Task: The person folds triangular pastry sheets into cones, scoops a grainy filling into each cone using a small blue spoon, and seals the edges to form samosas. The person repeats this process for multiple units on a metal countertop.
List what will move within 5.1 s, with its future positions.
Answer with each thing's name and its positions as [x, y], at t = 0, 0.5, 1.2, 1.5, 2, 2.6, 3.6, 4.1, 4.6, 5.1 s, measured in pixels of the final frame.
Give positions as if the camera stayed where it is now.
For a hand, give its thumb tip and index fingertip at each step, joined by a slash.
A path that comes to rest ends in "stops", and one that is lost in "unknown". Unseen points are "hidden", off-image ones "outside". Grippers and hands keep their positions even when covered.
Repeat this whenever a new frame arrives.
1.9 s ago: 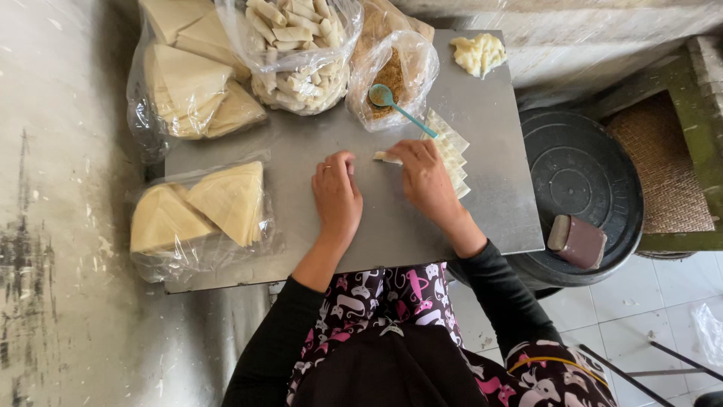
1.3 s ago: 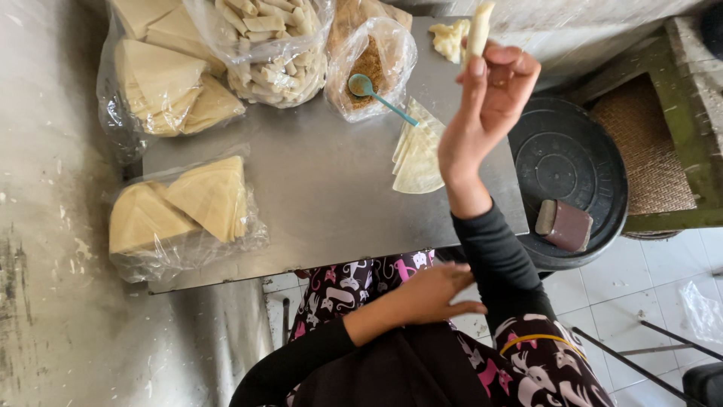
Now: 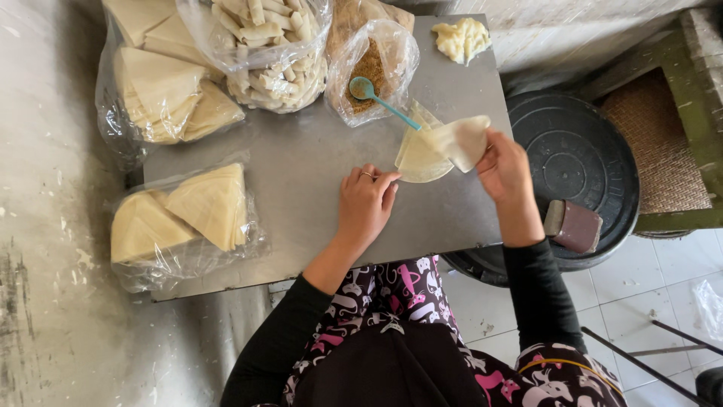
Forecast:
small blue spoon: [383, 103] [383, 103] [386, 98] [381, 111] [387, 104] [393, 159] [392, 136] [377, 105] stops
triangular pastry sheet: [461, 140] [365, 165] [361, 168] [358, 176] [358, 176] [355, 174] [355, 173] [354, 178] [346, 174] [346, 164]
left hand: [394, 186]/[398, 175] [336, 161]/[326, 149] [351, 180]/[339, 182] [339, 181]/[327, 175] [344, 182]/[328, 173] [358, 194]/[331, 172] [355, 179]/[326, 169] [340, 195]/[323, 174] [340, 205]/[336, 190] [335, 188]/[332, 183]
right hand: [496, 129]/[483, 127] [373, 193]/[364, 174] [409, 115]/[411, 108] [404, 124]/[404, 114] [413, 115]/[410, 108] [422, 169]/[418, 159] [420, 156]/[422, 145] [386, 168]/[400, 159] [355, 198]/[360, 185] [351, 191]/[345, 179]

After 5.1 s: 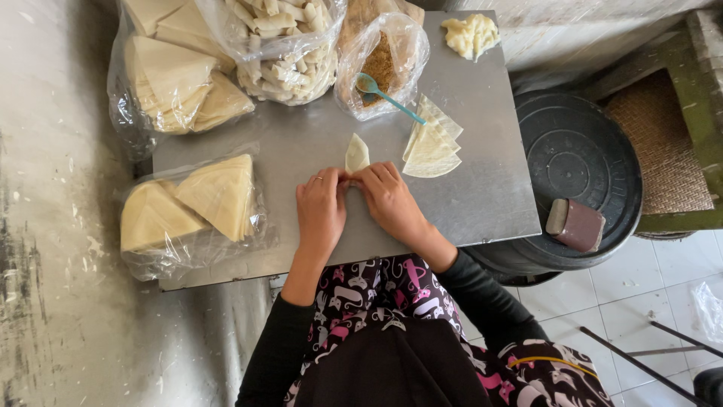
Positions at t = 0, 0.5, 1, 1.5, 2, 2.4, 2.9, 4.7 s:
triangular pastry sheet: [357, 158] [358, 163] [358, 158] [360, 164] [363, 179] [366, 167] [362, 149] hidden
triangular pastry sheet: [428, 157] [428, 157] [428, 157] [428, 157] [428, 157] [428, 157] [428, 157] [386, 146]
left hand: [345, 183]/[343, 177] [347, 184]/[349, 178] [351, 171]/[343, 173] [350, 176]/[343, 176] [350, 180]/[336, 164] [343, 123]/[336, 109] [335, 120]/[324, 108] [343, 119]/[344, 111]
right hand: [361, 185]/[356, 174] [369, 184]/[370, 176] [366, 171]/[368, 165] [367, 176]/[364, 172] [382, 207]/[365, 181] [389, 173]/[364, 144] [378, 157]/[368, 130] [404, 168]/[395, 153]

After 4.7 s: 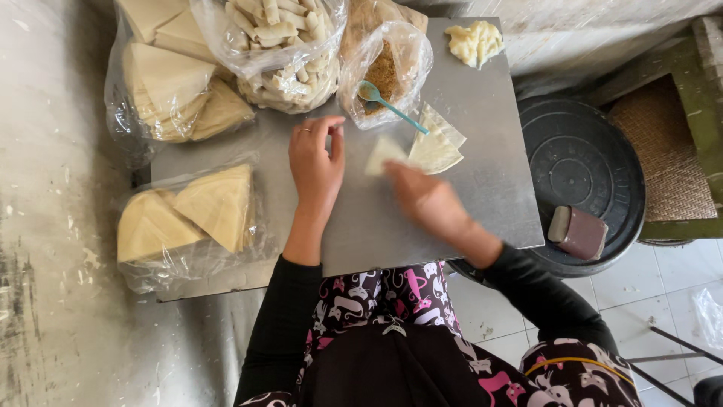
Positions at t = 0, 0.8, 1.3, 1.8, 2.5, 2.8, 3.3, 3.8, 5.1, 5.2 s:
small blue spoon: [391, 107] [395, 100] [402, 105] [416, 122] [408, 185] [416, 169] [387, 89] [392, 101] stops
triangular pastry sheet: [385, 157] [385, 171] [383, 174] [381, 171] [380, 170] [381, 172] [381, 172] [384, 172] [374, 160] [374, 162]
left hand: [342, 129]/[342, 121] [371, 173]/[358, 168] [364, 177]/[356, 165] [377, 190]/[359, 169] [381, 191]/[357, 170] [384, 187]/[355, 170] [387, 179]/[354, 160] [369, 196]/[355, 171] [366, 183]/[363, 178] [366, 182]/[362, 179]
right hand: [403, 178]/[394, 162] [418, 112]/[417, 102] [419, 112]/[419, 104] [439, 133]/[439, 125] [436, 194]/[435, 185] [444, 182]/[445, 173] [399, 92]/[399, 83] [407, 186]/[420, 182] [373, 180]/[384, 174] [377, 177]/[390, 168]

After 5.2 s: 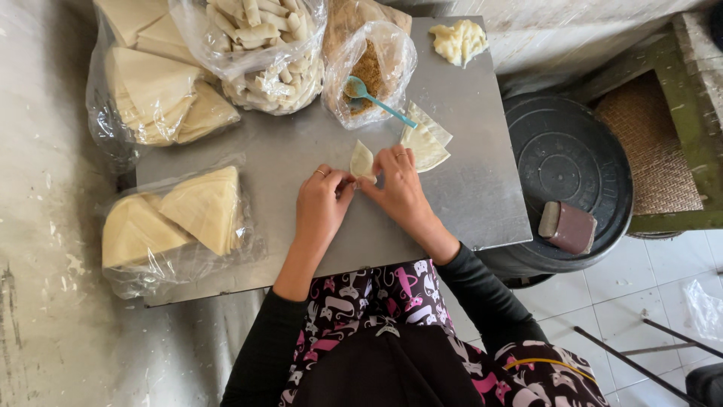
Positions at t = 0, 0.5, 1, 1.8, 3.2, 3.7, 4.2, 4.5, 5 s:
small blue spoon: [378, 103] [378, 103] [378, 103] [378, 103] [378, 103] [375, 106] [383, 99] [348, 104] [386, 103]
triangular pastry sheet: [361, 164] [358, 162] [360, 161] [358, 146] hidden hidden hidden hidden hidden
triangular pastry sheet: [424, 149] [424, 149] [424, 149] [424, 149] [435, 137] [436, 106] [373, 167] stops
left hand: [354, 184]/[350, 181] [353, 177]/[346, 178] [354, 178]/[350, 175] [338, 152]/[320, 140] [385, 180]/[377, 165] [338, 151]/[337, 149] [358, 175]/[342, 162] [370, 169]/[358, 148] [360, 176]/[344, 171]
right hand: [364, 179]/[377, 169] [368, 178]/[370, 172] [366, 178]/[365, 170] [379, 159]/[361, 133] [453, 137]/[449, 133] [453, 115]/[451, 110] [398, 129]/[396, 116] [398, 128]/[408, 113] [414, 123]/[416, 110]

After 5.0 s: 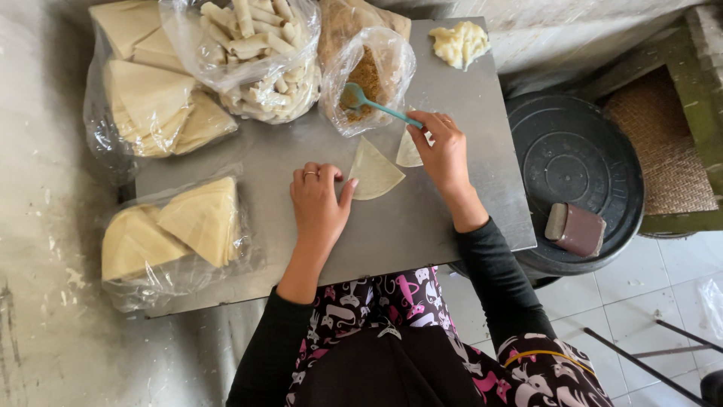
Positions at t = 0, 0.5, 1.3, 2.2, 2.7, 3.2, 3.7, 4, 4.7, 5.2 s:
small blue spoon: [380, 107] [379, 116] [406, 169] [403, 152] [374, 101] stops
triangular pastry sheet: [372, 173] [373, 168] [372, 172] [368, 168] [368, 166] [362, 165] [363, 158] [364, 163] stops
left hand: [356, 182]/[339, 177] [359, 179]/[347, 178] [375, 192]/[346, 175] [363, 192]/[342, 175] [361, 201]/[347, 180] [354, 191]/[354, 187] [354, 176]/[352, 172] [363, 188]/[353, 178] [357, 174]/[350, 173] [351, 170]/[335, 162]
right hand: [409, 127]/[410, 114] [411, 127]/[409, 117] [445, 182]/[442, 170] [448, 164]/[450, 156] [391, 177]/[404, 170] [371, 194]/[378, 172] [368, 172]/[371, 162] [379, 178]/[381, 170] [371, 178]/[370, 167] [380, 180]/[367, 166]

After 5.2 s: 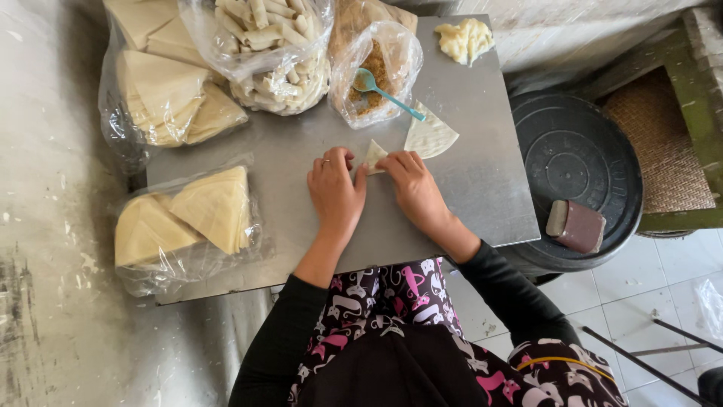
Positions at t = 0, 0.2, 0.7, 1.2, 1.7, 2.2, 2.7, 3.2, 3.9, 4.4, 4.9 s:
small blue spoon: [387, 96] [387, 96] [387, 96] [386, 98] [385, 99] [384, 98] [407, 96] [470, 143] [473, 139] [402, 98] [402, 98]
triangular pastry sheet: [376, 161] [371, 160] [366, 140] [332, 24] hidden hidden hidden hidden hidden hidden hidden
triangular pastry sheet: [428, 135] [428, 135] [428, 135] [428, 135] [428, 135] [428, 135] [428, 135] [428, 135] [453, 130] stops
left hand: [365, 166]/[350, 157] [359, 162]/[345, 153] [359, 161]/[343, 150] [364, 165]/[352, 155] [367, 167]/[360, 165] [370, 169]/[363, 167] [413, 160]/[403, 157] [414, 153]/[405, 151] [424, 160]/[411, 136] [423, 166]/[412, 138] [424, 167]/[420, 149]
right hand: [392, 175]/[381, 161] [396, 180]/[377, 149] [391, 152]/[375, 133] [367, 58]/[368, 47] [402, 115]/[407, 103] [403, 102]/[401, 95] [429, 101]/[425, 96] [490, 152]/[487, 145] [498, 151]/[495, 146] [432, 102]/[437, 81] [449, 140]/[458, 133]

